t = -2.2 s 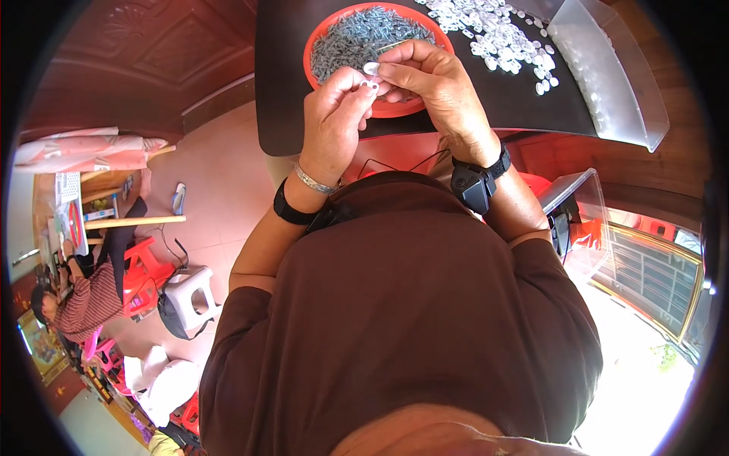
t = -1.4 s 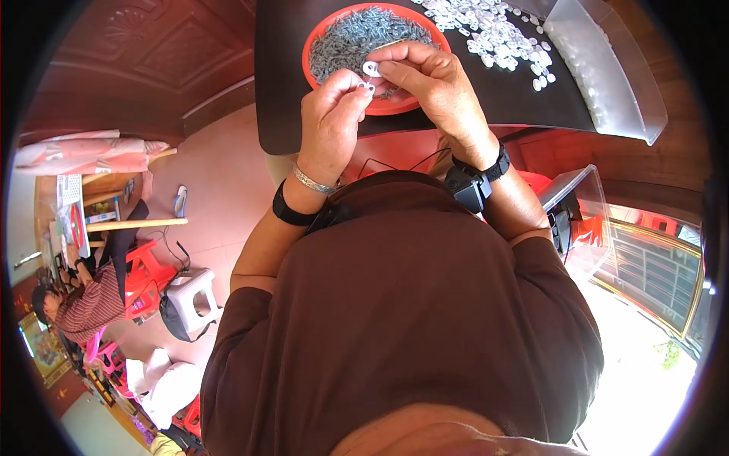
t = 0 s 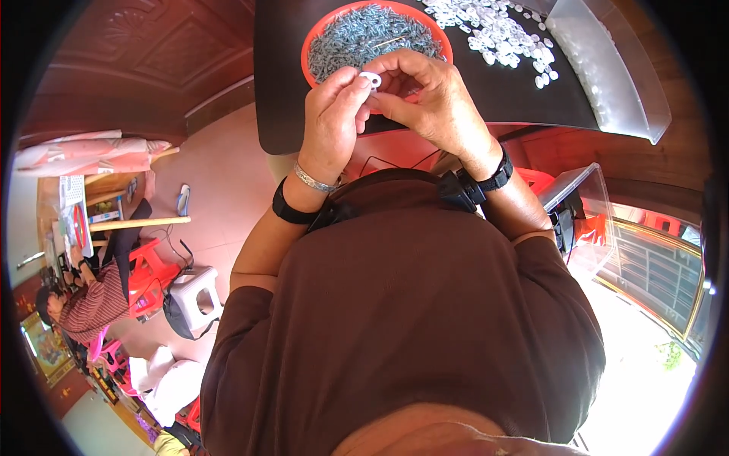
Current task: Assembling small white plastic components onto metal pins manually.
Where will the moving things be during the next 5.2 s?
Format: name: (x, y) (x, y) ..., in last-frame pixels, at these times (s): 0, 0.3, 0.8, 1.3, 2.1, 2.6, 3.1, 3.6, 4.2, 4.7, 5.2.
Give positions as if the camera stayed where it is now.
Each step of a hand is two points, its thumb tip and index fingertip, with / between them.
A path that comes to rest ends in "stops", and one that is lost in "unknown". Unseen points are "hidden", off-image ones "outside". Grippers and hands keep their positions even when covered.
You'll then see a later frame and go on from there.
left hand: (367, 79)/(375, 91) (361, 75)/(375, 84) (348, 78)/(361, 89) (345, 86)/(357, 86) (307, 97)/(326, 115) (354, 68)/(369, 84) (347, 71)/(365, 84) (327, 95)/(343, 110) (319, 103)/(334, 115) (317, 109)/(331, 122) (330, 104)/(345, 120)

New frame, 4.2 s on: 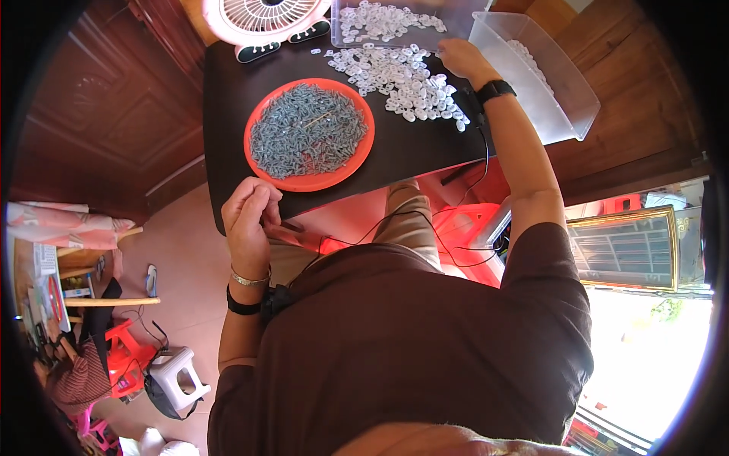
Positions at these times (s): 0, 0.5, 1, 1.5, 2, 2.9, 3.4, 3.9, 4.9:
small white plastic base piece: hidden hidden hidden (370, 77) (314, 170) (295, 179) (296, 179) (300, 176) (307, 176)
small gray pin: hidden hidden hidden hidden hidden hidden (312, 117) (310, 129) (308, 171)
left hand: (262, 187)/(276, 197) (262, 193)/(275, 203) (272, 187)/(287, 199) (276, 185)/(291, 197) (306, 167)/(325, 179) (289, 178)/(301, 190) (291, 179)/(301, 189) (293, 176)/(304, 187) (304, 178)/(311, 188)
right hand: (443, 53)/(439, 49) (406, 62)/(405, 61) (386, 88)/(381, 77) (373, 76)/(373, 74) (326, 180)/(318, 168) (332, 131)/(334, 126) (322, 119)/(315, 114) (318, 130)/(313, 129) (315, 165)/(309, 167)

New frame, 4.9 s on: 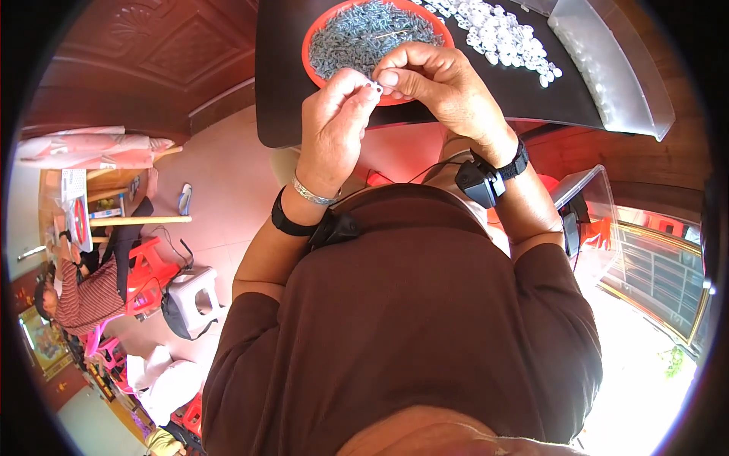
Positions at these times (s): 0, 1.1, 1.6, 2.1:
small white plastic base piece: (375, 88) (383, 101) (373, 101) (379, 104)
small gray pin: (377, 81) (382, 95) (376, 93) (383, 96)
left hand: (371, 88)/(377, 102) (380, 100)/(377, 116) (370, 98)/(372, 115) (375, 102)/(377, 118)
right hand: (387, 75)/(378, 78) (390, 93)/(388, 92) (458, 38)/(457, 35) (490, 58)/(498, 55)

